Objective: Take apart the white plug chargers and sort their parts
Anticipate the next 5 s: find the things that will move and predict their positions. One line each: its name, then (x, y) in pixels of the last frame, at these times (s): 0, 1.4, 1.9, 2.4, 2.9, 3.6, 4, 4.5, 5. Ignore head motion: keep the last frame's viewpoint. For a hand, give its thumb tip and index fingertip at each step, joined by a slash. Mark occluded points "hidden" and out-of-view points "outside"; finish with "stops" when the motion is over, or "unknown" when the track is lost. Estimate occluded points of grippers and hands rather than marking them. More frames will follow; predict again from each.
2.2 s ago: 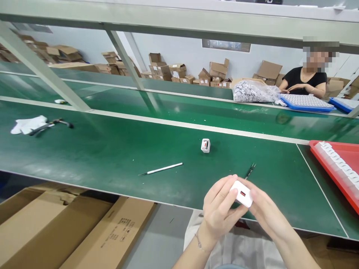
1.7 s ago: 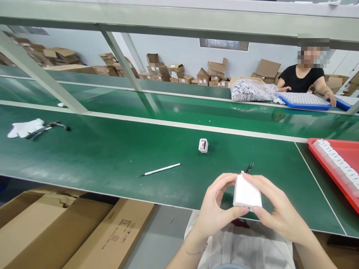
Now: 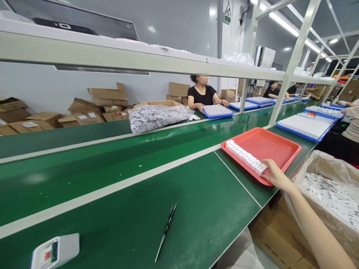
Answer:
white plug charger with closed end cap: (262, 168) (263, 178) hidden hidden hidden hidden hidden hidden hidden
open white plug charger with exposed circuit board: (56, 252) hidden (76, 248) (130, 231) (138, 233) (134, 235) (131, 237) (132, 238) (130, 244)
black metal tweezers: (166, 231) (166, 231) (172, 193) (176, 205) (166, 223) (162, 235) (161, 236) (155, 239) (151, 243)
right hand: (261, 173)/(259, 163) (194, 223)/(180, 228) (161, 205)/(163, 208) (166, 209)/(159, 207) (157, 231)/(135, 233) (156, 232)/(136, 234) (160, 237)/(142, 243) (156, 238)/(140, 251) (150, 240)/(142, 243)

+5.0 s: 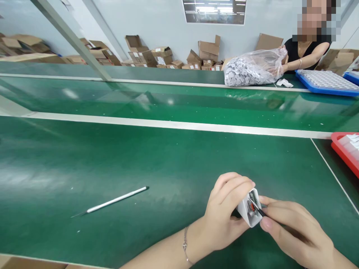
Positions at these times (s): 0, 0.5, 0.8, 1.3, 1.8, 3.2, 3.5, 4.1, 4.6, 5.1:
open white plug charger with exposed circuit board: (250, 207) (246, 198) (246, 198) (247, 198) (246, 197) (242, 192) (243, 192) (246, 194) (244, 189) (239, 185)
black metal tweezers: (280, 235) (292, 240) (287, 234) (290, 236) (292, 237) (306, 230) (307, 234) (304, 238) (318, 240) (316, 244)
left hand: (265, 214)/(258, 189) (256, 202)/(253, 181) (259, 206)/(254, 182) (260, 205)/(254, 182) (257, 200)/(255, 181) (236, 186)/(252, 186) (237, 184)/(252, 186) (246, 190)/(256, 184) (245, 185)/(252, 175) (238, 183)/(254, 187)
right hand: (267, 218)/(262, 218) (270, 226)/(265, 229) (270, 218)/(262, 220) (271, 219)/(261, 221) (270, 216)/(263, 221) (271, 215)/(270, 215) (270, 216)/(267, 222) (270, 210)/(264, 218) (280, 215)/(279, 218) (275, 216)/(271, 220)

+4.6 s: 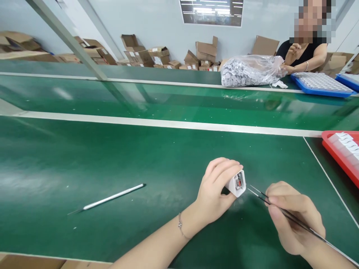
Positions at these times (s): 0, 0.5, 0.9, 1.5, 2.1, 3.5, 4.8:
black metal tweezers: (297, 220) (296, 224) (294, 214) (291, 215) (288, 217) (290, 201) (298, 221)
left hand: (238, 179)/(244, 170) (231, 178)/(246, 181) (233, 180)/(247, 183) (231, 179)/(246, 184) (235, 182)/(249, 183) (242, 186)/(252, 192) (251, 198)/(250, 175)
right hand: (269, 204)/(266, 205) (264, 206)/(259, 207) (265, 205)/(261, 204) (263, 208)/(260, 209) (258, 206)/(254, 203) (268, 200)/(268, 206) (267, 203)/(262, 204)

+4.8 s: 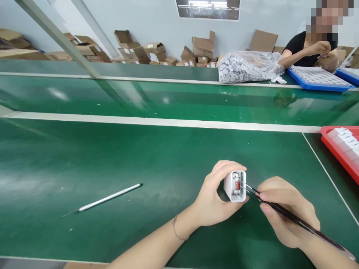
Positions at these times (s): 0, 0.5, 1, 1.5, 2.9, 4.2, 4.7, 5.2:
black metal tweezers: (296, 220) (289, 219) (291, 204) (292, 207) (292, 208) hidden hidden (281, 206)
left hand: (248, 196)/(247, 173) (246, 194)/(248, 173) (249, 197)/(249, 175) (248, 196)/(248, 175) (239, 187)/(246, 172) unknown
right hand: (264, 202)/(259, 203) (261, 199)/(254, 200) (260, 198)/(258, 197) (261, 197)/(258, 199) (257, 193)/(253, 196) unknown

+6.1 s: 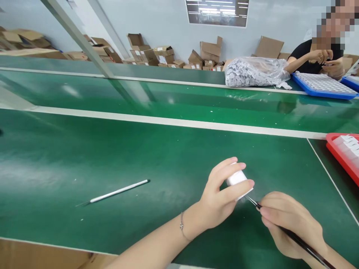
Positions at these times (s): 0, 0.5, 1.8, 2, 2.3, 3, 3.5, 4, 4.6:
black metal tweezers: (292, 235) (298, 226) (298, 211) (298, 208) (291, 197) (304, 221) (296, 230) (295, 229) (294, 229)
left hand: (236, 181)/(250, 185) (240, 184)/(252, 187) (238, 182)/(252, 184) (240, 183)/(252, 185) (240, 183)/(254, 186) (241, 183)/(252, 180) (249, 190)/(252, 172) stops
right hand: (267, 214)/(258, 217) (267, 211)/(260, 207) (264, 205)/(260, 203) (264, 202)/(261, 203) (267, 197)/(265, 198) (267, 205)/(264, 203) (263, 205)/(256, 205) (263, 203)/(255, 203) (262, 200)/(254, 204)

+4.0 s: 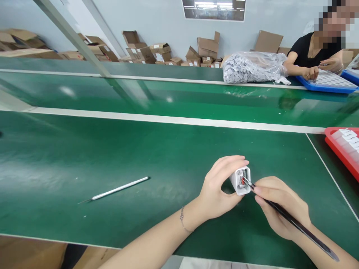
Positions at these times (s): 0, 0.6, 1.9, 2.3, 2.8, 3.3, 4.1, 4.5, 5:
black metal tweezers: (291, 219) (289, 219) (289, 216) (290, 218) (292, 228) (295, 226) (300, 220) (294, 230) (296, 226)
left hand: (247, 185)/(249, 165) (246, 182)/(250, 167) (246, 184)/(250, 167) (246, 182)/(250, 167) (245, 183)/(250, 177) (236, 175)/(248, 179) (239, 179)/(250, 184) (237, 178)/(251, 181) (237, 178)/(250, 179)
right hand: (260, 196)/(252, 196) (259, 193)/(251, 196) (259, 193)/(252, 194) (260, 194)/(253, 198) (263, 203)/(254, 205) (262, 210)/(258, 208) (267, 205)/(259, 207) (262, 206)/(254, 208) (266, 206)/(257, 206)

